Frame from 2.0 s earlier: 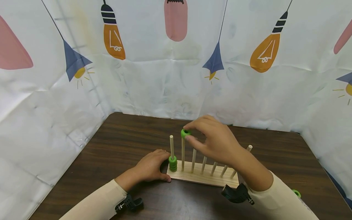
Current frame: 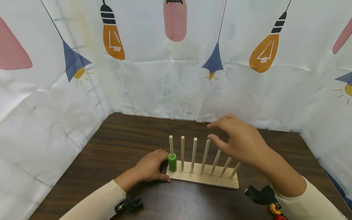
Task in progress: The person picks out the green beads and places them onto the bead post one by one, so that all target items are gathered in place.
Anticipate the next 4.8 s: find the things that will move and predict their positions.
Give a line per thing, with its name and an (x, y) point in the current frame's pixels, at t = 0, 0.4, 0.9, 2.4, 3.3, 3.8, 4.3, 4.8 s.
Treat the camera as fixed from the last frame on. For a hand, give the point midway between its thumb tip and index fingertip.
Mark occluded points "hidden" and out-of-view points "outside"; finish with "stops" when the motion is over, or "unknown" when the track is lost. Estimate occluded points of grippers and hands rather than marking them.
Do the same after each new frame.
green wooden ring bead: hidden (277, 193) (277, 193) (277, 193) (276, 193) (270, 187) (266, 182) (262, 170)
right hand: (204, 134) (228, 135) (258, 143) (269, 193) (271, 197) (266, 191) (259, 187) (257, 175)

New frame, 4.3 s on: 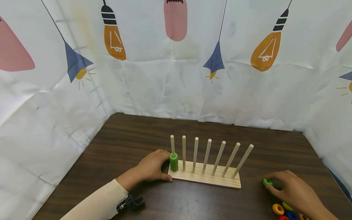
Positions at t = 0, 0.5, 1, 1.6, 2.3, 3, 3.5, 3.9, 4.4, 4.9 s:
green wooden ring bead: (268, 182) (263, 170) (263, 161) (264, 153) (262, 144) (254, 144) (245, 143) (240, 143) (232, 143) (224, 142)
right hand: (262, 187) (259, 174) (259, 166) (258, 156) (257, 146) (247, 146) (238, 145) (233, 145) (225, 144) (217, 143)

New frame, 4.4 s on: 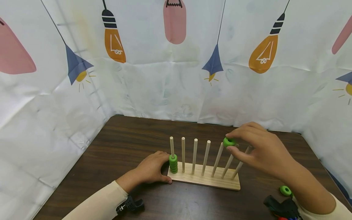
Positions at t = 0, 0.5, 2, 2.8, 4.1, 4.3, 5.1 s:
green wooden ring bead: (229, 142) (222, 142) (202, 138) (190, 136) (172, 136) (171, 142) (173, 155)
right hand: (224, 145) (216, 144) (195, 141) (182, 139) (164, 139) (165, 140) (217, 136)

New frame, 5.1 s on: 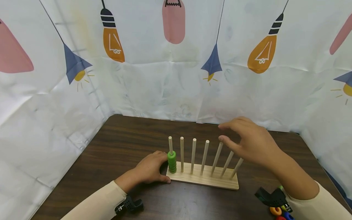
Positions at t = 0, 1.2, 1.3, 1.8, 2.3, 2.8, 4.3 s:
green wooden ring bead: (282, 188) (282, 188) (282, 188) (282, 188) (282, 188) (283, 189) (254, 160)
right hand: (215, 136) (271, 166) (272, 169) (274, 186) (273, 193) (274, 192) (248, 163)

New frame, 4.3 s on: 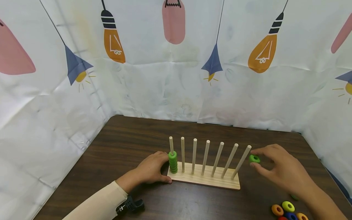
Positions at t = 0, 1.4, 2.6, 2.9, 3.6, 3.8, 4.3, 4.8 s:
green wooden ring bead: (254, 159) (255, 142) (237, 142) (232, 142) (223, 141) (221, 141) (215, 139) (208, 139)
right hand: (249, 163) (249, 144) (230, 144) (224, 143) (215, 143) (214, 143) (208, 142) (201, 142)

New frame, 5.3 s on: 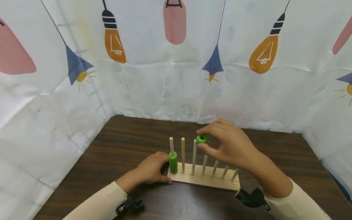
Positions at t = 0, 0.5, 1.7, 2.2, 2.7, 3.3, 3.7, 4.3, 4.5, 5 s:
green wooden ring bead: (202, 139) (196, 138) (178, 136) (172, 136) (172, 152) stops
right hand: (194, 142) (187, 141) (169, 139) (163, 138) (167, 138) (206, 135) (230, 135) (258, 145) (264, 151) (278, 167)

